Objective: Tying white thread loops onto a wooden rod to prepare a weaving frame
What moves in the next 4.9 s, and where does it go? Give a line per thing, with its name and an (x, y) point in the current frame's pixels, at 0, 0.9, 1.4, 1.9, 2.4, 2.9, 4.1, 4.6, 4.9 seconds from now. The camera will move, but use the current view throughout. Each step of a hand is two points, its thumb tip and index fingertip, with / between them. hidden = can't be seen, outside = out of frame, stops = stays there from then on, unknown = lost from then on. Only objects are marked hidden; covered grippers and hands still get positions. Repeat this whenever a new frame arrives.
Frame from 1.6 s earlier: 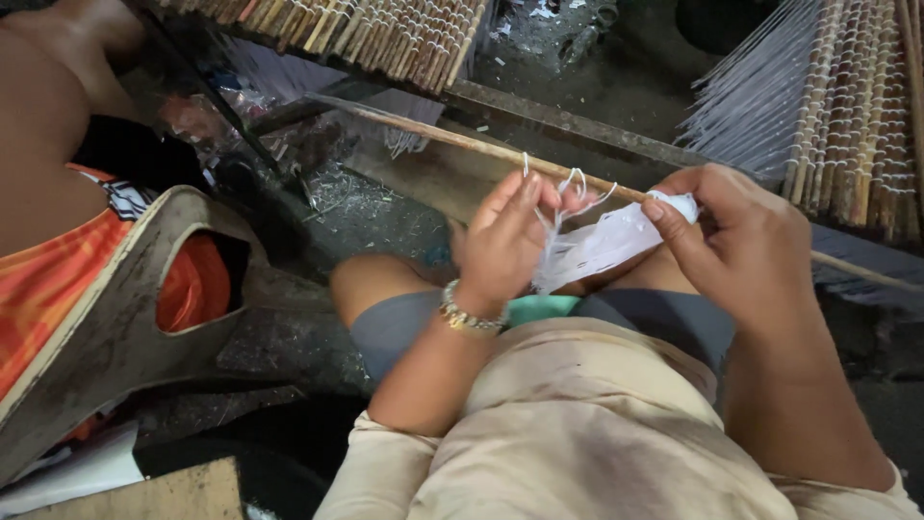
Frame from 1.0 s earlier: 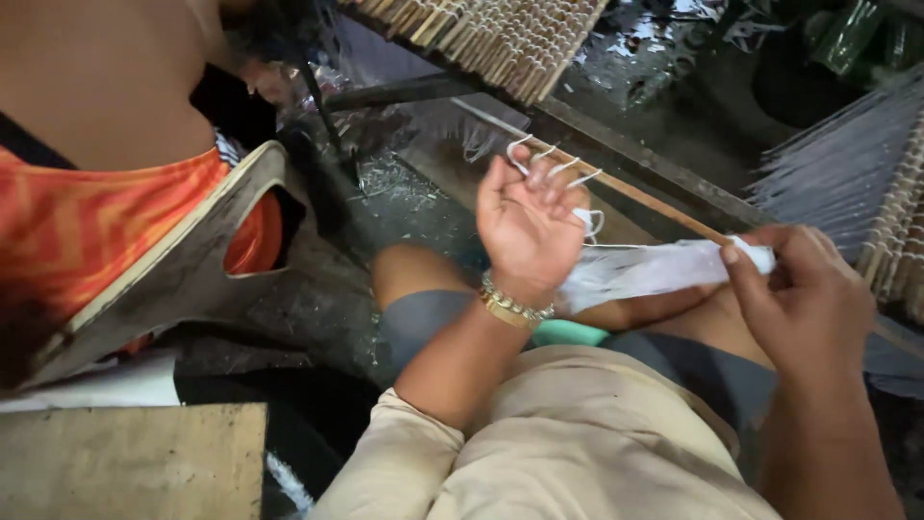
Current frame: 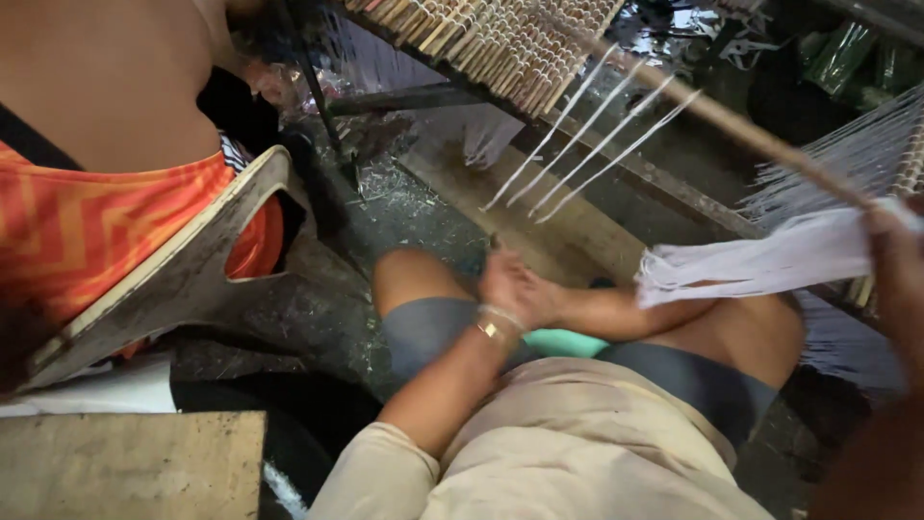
wooden rod: (780, 152) (647, 212) (613, 205) (607, 203) (644, 216) (625, 202) (624, 182) (572, 150) (558, 137)
bundle of white threads: (780, 257) (698, 277) (694, 293) (691, 285) (674, 290) (670, 288) (707, 277) (703, 288) (712, 282)
left hand: (507, 252)/(509, 259) (638, 256)/(645, 248) (689, 273)/(685, 271) (667, 258)/(664, 266) (582, 200)/(594, 210) (544, 173)/(558, 192) (673, 215)/(691, 219) (670, 247)/(689, 254) (705, 275)/(708, 268)
right hand: (884, 218)/(898, 202) (751, 257)/(766, 257) (742, 271)/(733, 259) (729, 273)/(728, 259) (744, 267)/(735, 252) (733, 266)/(722, 254) (769, 269)/(752, 253) (754, 265)/(766, 255) (752, 263)/(759, 262)

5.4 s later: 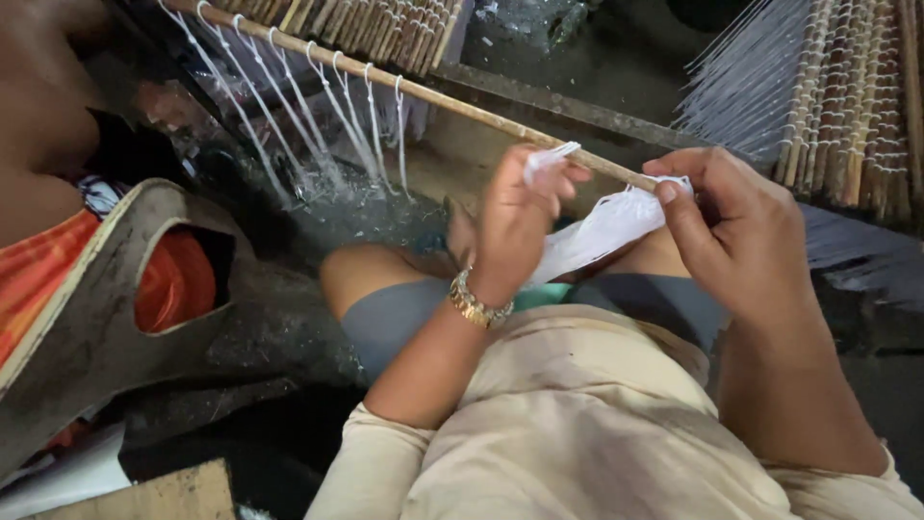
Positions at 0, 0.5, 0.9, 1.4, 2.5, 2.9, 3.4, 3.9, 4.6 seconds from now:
wooden rod: (430, 97) (431, 100) (433, 108) (440, 88) outside (439, 110) (370, 93) (372, 77) (335, 78)
bundle of white threads: (609, 227) (610, 227) (609, 228) (614, 228) (667, 192) (631, 209) (625, 232) (625, 227) (614, 239)
left hand: (555, 168)/(564, 170) (550, 184)/(555, 184) (526, 167)/(543, 166) (528, 149)/(551, 173) (426, 212)/(440, 233) (606, 173)/(623, 163) (566, 177)/(586, 184) (597, 194)/(611, 198) (541, 165)/(554, 171)
right hand: (670, 184)/(654, 178) (659, 188)/(669, 189) (661, 185)/(673, 187) (663, 178)/(675, 182) (782, 90)/(778, 108) (690, 183)/(673, 174) (680, 182)/(685, 188) (685, 181)/(659, 180) (647, 184)/(668, 191)

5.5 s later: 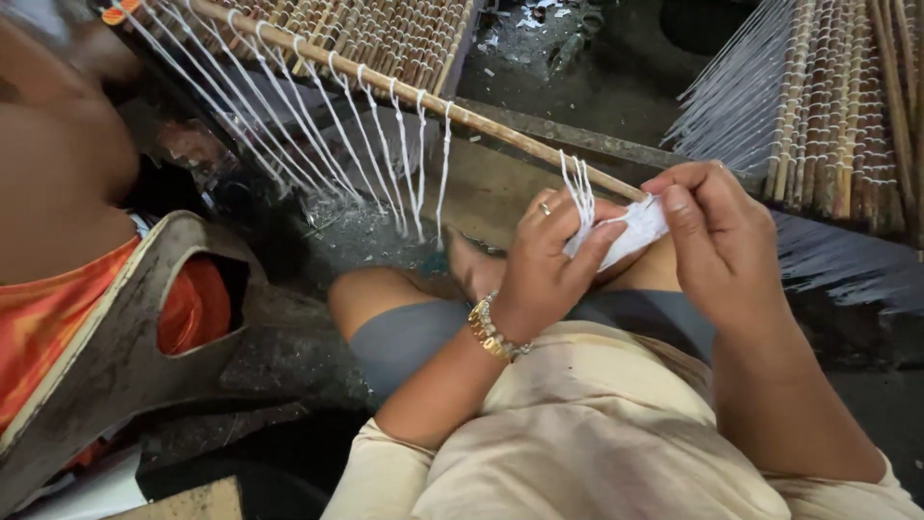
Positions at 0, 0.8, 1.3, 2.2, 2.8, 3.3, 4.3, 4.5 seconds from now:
wooden rod: (368, 77) (385, 106) (376, 99) (415, 39) (378, 74) (371, 66) (273, 108) (282, 109)
bundle of white threads: (631, 231) (616, 241) (597, 248) (650, 204) (654, 219) (643, 215) (623, 271) (653, 284)
left hand: (616, 225)/(619, 218) (546, 183)/(536, 176) (462, 153)/(483, 172) (614, 226)/(621, 198) (618, 186)/(631, 191) (615, 186)/(614, 176) (513, 165)/(530, 153) (505, 160)/(524, 147)
right hand: (669, 191)/(653, 189) (671, 193)/(677, 189) (651, 194)/(662, 195) (732, 162)/(702, 157) (690, 185)/(678, 177) (695, 180)/(681, 172) (738, 259)/(728, 244) (741, 279)/(741, 263)

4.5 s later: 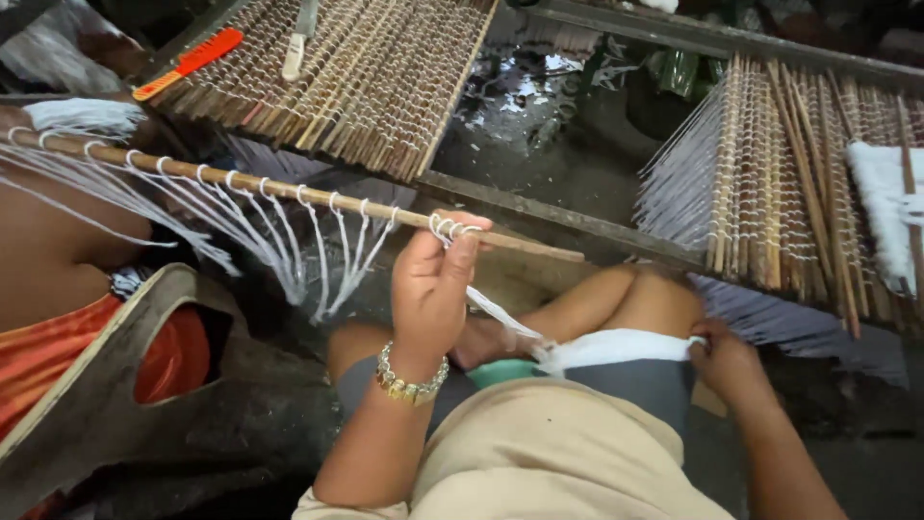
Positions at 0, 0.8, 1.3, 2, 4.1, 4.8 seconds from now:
wooden rod: (282, 189) (384, 174) (377, 174) (817, 68) (458, 100) (471, 105)
left hand: (469, 236)/(486, 226) (572, 283)/(578, 277) (563, 268)/(570, 281) (539, 301)/(545, 321) unknown
right hand: (700, 346)/(700, 330) (642, 285)/(625, 264) (647, 287)/(632, 264) (892, 108)/(905, 125) (450, 172)/(447, 148) (843, 261)/(863, 250)

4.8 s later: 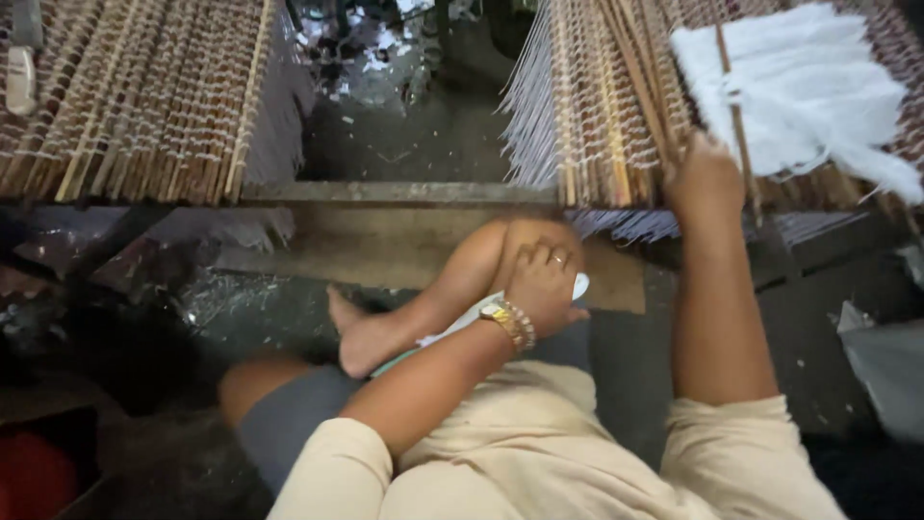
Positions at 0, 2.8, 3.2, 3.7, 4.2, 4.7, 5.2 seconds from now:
wooden rod: (642, 79) (524, 224) (319, 220) (411, 274) (377, 257) (371, 253) (342, 252)
bundle of white threads: (498, 306) (348, 254) (369, 293) (405, 327) (423, 294) (418, 296) (417, 302)
left hand: (582, 316)/(573, 264) (297, 220)/(345, 176) (389, 222)/(423, 203) (282, 275)/(328, 229) (403, 285)/(419, 272) (361, 269)/(380, 267) (402, 273)/(405, 244)
right hand: (670, 160)/(685, 144) (693, 226)/(702, 229) (561, 244)/(555, 239) (423, 288)/(419, 267) (441, 260)/(437, 249) (437, 263)/(438, 253) (434, 266)/(430, 246)

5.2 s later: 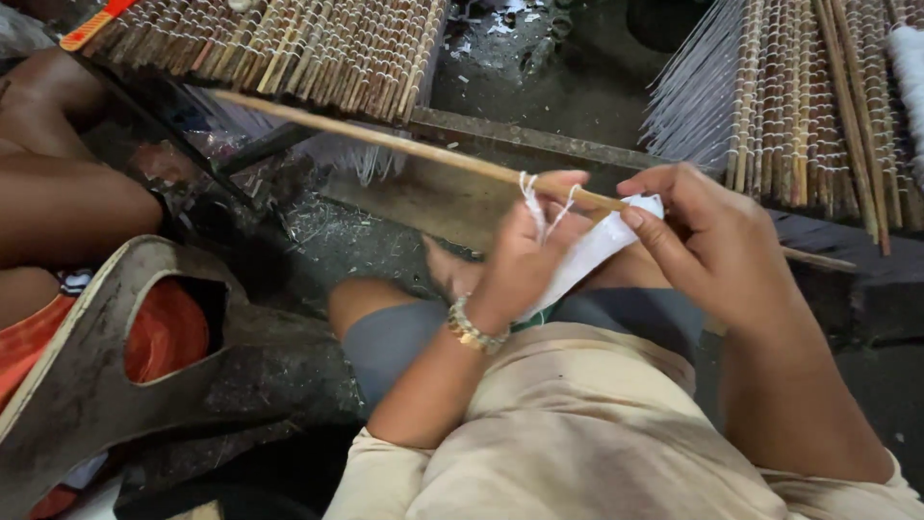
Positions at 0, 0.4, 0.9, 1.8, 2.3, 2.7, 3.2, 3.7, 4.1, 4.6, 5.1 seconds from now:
wooden rod: (537, 183) (540, 188) (575, 185) (609, 183) (637, 78) (626, 112) (584, 171) (572, 172) (570, 170) (566, 172) (581, 181)
bundle of white threads: (595, 248) (601, 241) (605, 246) (608, 240) (664, 203) (643, 203) (602, 249) (610, 232) (612, 235) (605, 235) (598, 242)
left hand: (578, 219)/(583, 193) (586, 228)/(597, 224) (530, 203)/(540, 201) (384, 159)/(399, 167) (392, 197)/(416, 223) (507, 213)/(518, 218) (603, 207)/(599, 198) (601, 210)/(607, 214) (601, 220)/(598, 220) (592, 212)/(593, 208) (517, 182)/(530, 201)
right hand: (632, 214)/(627, 195) (624, 218)/(626, 207) (652, 207)/(666, 203) (665, 199)/(672, 198) (741, 135)/(729, 131) (723, 135)/(714, 127) (658, 191)/(655, 186) (636, 199)/(648, 192) (661, 182)/(647, 184) (639, 198)/(639, 190) (639, 198)/(635, 184)

